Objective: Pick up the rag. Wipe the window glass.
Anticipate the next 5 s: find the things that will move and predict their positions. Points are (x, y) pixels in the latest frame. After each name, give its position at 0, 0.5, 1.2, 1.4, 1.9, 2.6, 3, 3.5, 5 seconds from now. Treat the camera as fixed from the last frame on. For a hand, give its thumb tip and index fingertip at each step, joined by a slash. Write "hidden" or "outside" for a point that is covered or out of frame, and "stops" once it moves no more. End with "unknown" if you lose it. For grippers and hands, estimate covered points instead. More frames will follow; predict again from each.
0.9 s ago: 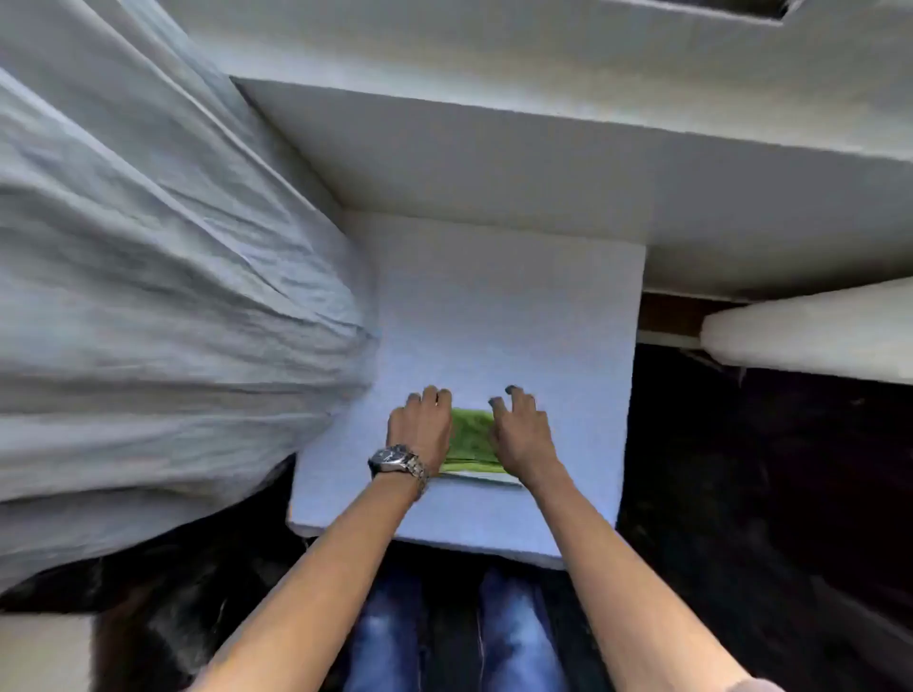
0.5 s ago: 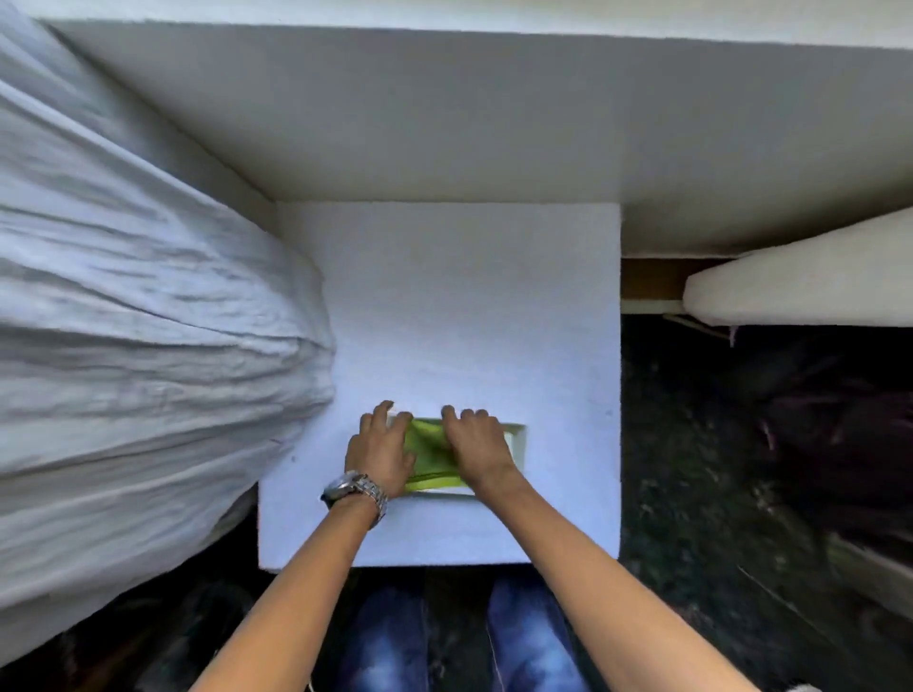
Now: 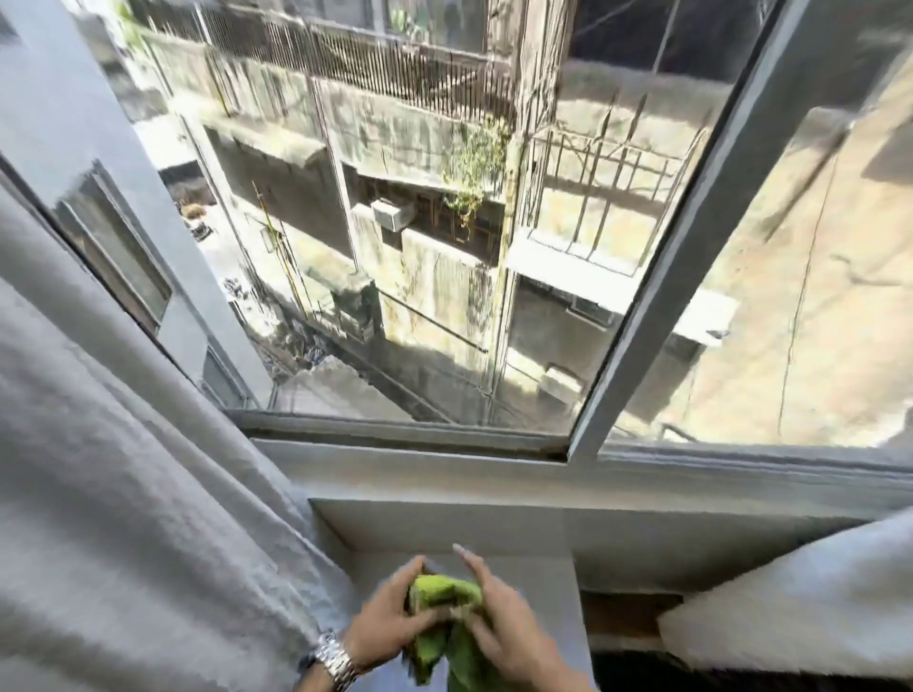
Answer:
green cleaning rag: (445, 622) hidden outside outside outside outside outside outside outside

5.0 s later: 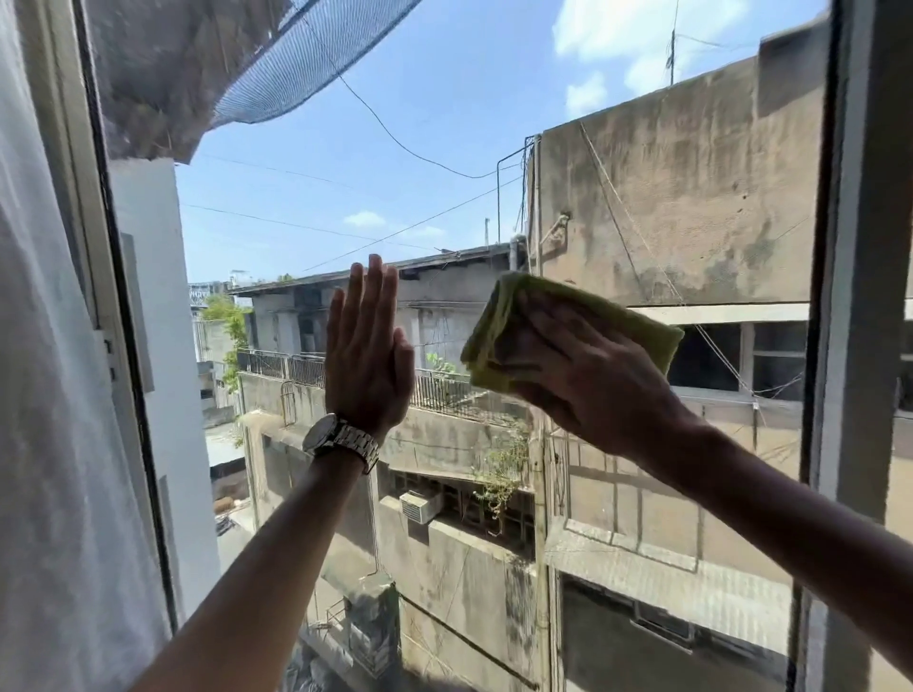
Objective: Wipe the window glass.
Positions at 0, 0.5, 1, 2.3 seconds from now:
green cleaning rag: (564, 337) (571, 516) (572, 350) (550, 329)
left hand: (396, 328)/(381, 271) (396, 331)/(381, 272) (396, 329)/(380, 271) (490, 313)/(429, 308)
right hand: (517, 379)/(518, 324) (547, 603)/(535, 518) (505, 419)/(528, 334) (589, 321)/(615, 284)

